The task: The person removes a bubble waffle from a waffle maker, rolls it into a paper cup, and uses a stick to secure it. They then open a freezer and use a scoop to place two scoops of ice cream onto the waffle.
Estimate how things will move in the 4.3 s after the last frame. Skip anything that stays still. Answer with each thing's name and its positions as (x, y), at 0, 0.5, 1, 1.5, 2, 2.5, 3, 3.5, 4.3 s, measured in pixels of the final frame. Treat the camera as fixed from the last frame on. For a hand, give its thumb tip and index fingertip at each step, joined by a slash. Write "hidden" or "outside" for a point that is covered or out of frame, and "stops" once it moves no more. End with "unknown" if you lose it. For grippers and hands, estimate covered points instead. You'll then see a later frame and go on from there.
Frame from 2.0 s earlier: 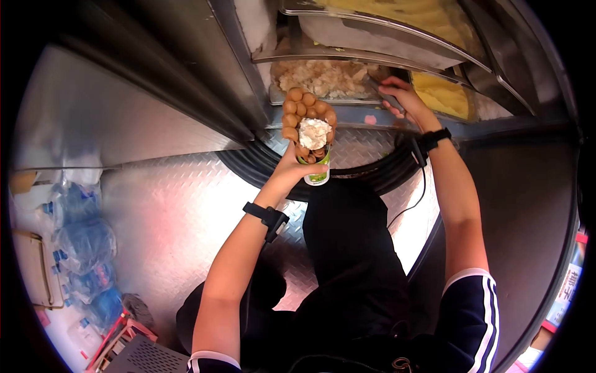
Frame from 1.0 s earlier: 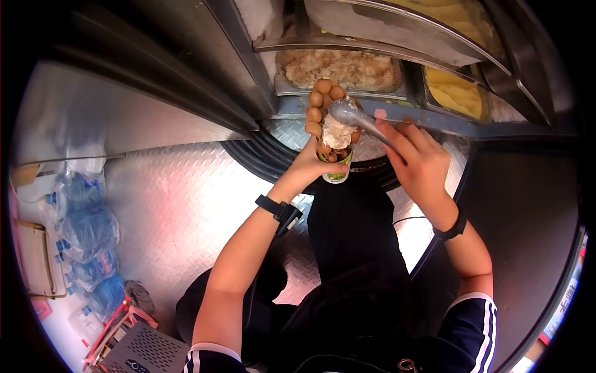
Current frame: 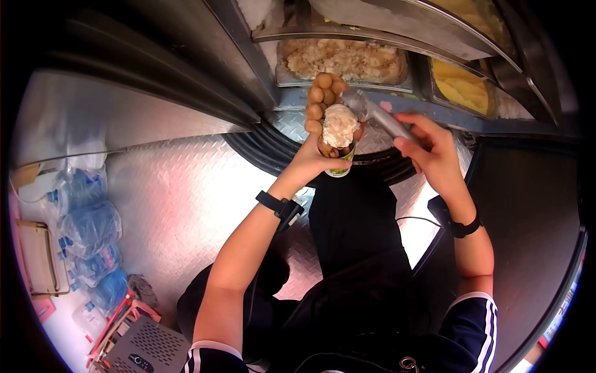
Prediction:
bubble waffle in a paper cup with ice cream: (334, 125) (332, 123) (329, 120) (324, 120) (274, 148) (308, 134) (368, 119) (400, 120) (340, 112)
metal ice cream scoop: (382, 119) (370, 130) (371, 128) (379, 126) (333, 84) (411, 113) (491, 102) (465, 87) (435, 77)
metal tub of beige ice cream: (344, 62) (344, 62) (344, 62) (344, 62) (363, 55) hidden hidden hidden hidden
metal tub of yellow ice cream: (461, 87) (461, 87) (461, 87) (461, 87) (461, 87) (461, 87) (454, 90) (439, 86) (427, 82)
left hand: (351, 160)/(345, 123) (350, 158)/(344, 125) (351, 155)/(345, 122) (343, 155)/(336, 122) (301, 183)/(292, 145) (331, 178)/(328, 138) (384, 167)/(380, 130) (409, 166)/(402, 127) (357, 156)/(348, 117)
right hand: (399, 138)/(396, 117) (389, 134)/(378, 127) (385, 145)/(374, 130) (390, 146)/(382, 121) (343, 87)/(343, 74) (415, 129)/(419, 117) (487, 104)/(489, 101) (462, 83)/(462, 83) (437, 82)/(437, 75)

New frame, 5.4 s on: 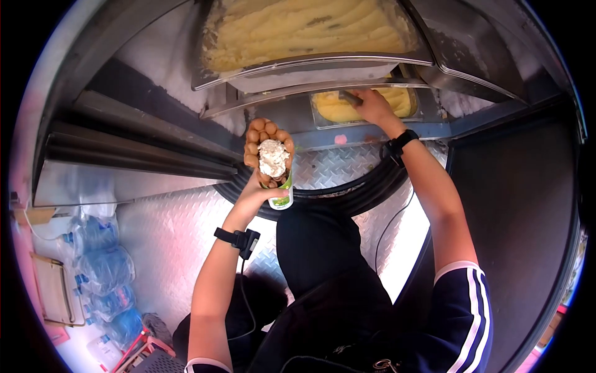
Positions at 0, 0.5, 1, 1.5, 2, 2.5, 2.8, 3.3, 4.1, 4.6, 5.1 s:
bubble waffle in a paper cup with ice cream: (271, 161) (285, 153) (294, 148) (300, 149) (310, 158) (308, 158) (309, 156) (306, 156) (299, 162) (297, 162) (289, 170)
metal ice cream scoop: (351, 98) (346, 103) (352, 107) (364, 106) (337, 135) (341, 134) (331, 135) (327, 132) (329, 137) (329, 151) (359, 168)
left hand: (287, 191)/(280, 159) (298, 181)/(291, 152) (307, 174)/(299, 149) (311, 174)/(305, 150) (323, 183)/(312, 155) (322, 185)/(319, 158) (323, 181)/(318, 152) (319, 186)/(317, 154) (314, 193)/(310, 163) (314, 193)/(311, 164) (303, 204)/(300, 171)
right hand: (356, 100)/(353, 93) (351, 107)/(350, 101) (352, 105)/(350, 100) (364, 103)/(359, 100) (361, 144)/(346, 126) (356, 147)/(345, 122) (360, 149)/(337, 130) (361, 145)/(342, 126) (341, 151)/(337, 128) (345, 175)/(336, 156) (352, 186)/(357, 170)

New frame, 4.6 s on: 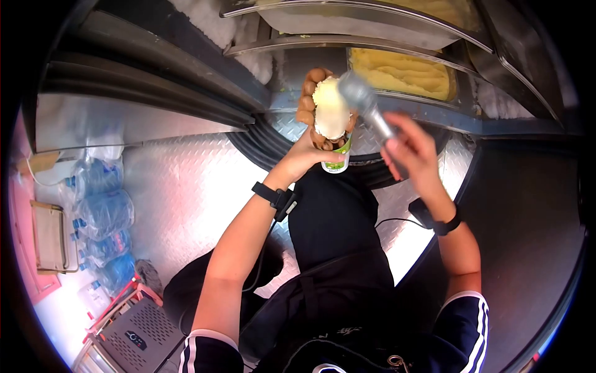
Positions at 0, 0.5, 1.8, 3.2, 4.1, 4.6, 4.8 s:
bubble waffle in a paper cup with ice cream: (329, 119) (318, 125) (115, 263) hidden hidden hidden hidden
metal ice cream scoop: (371, 112) (397, 139) (365, 112) hidden hidden hidden hidden
left hand: (342, 155)/(343, 124) (328, 165)/(329, 129) (135, 306)/(123, 255) unknown
right hand: (384, 142)/(377, 120) (387, 156)/(394, 141) (360, 133)/(374, 128) unknown

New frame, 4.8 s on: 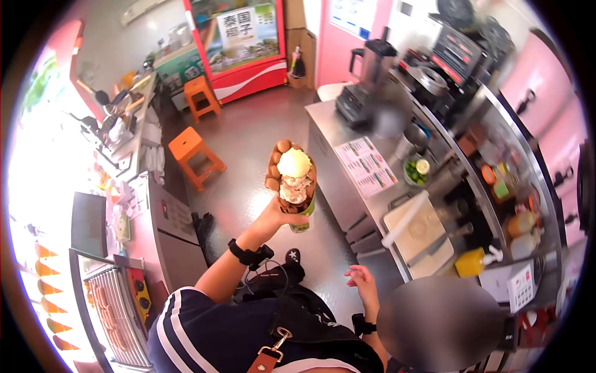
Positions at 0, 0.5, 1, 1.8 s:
bubble waffle in a paper cup with ice cream: (293, 184) (187, 106) (164, 84) (166, 54)
left hand: (306, 218)/(306, 190) (198, 112)/(195, 105) (174, 82)/(172, 82) (171, 53)/(170, 54)
right hand: (352, 271)/(350, 265) (300, 144)/(300, 143) (207, 59)/(208, 56) (191, 21)/(193, 21)

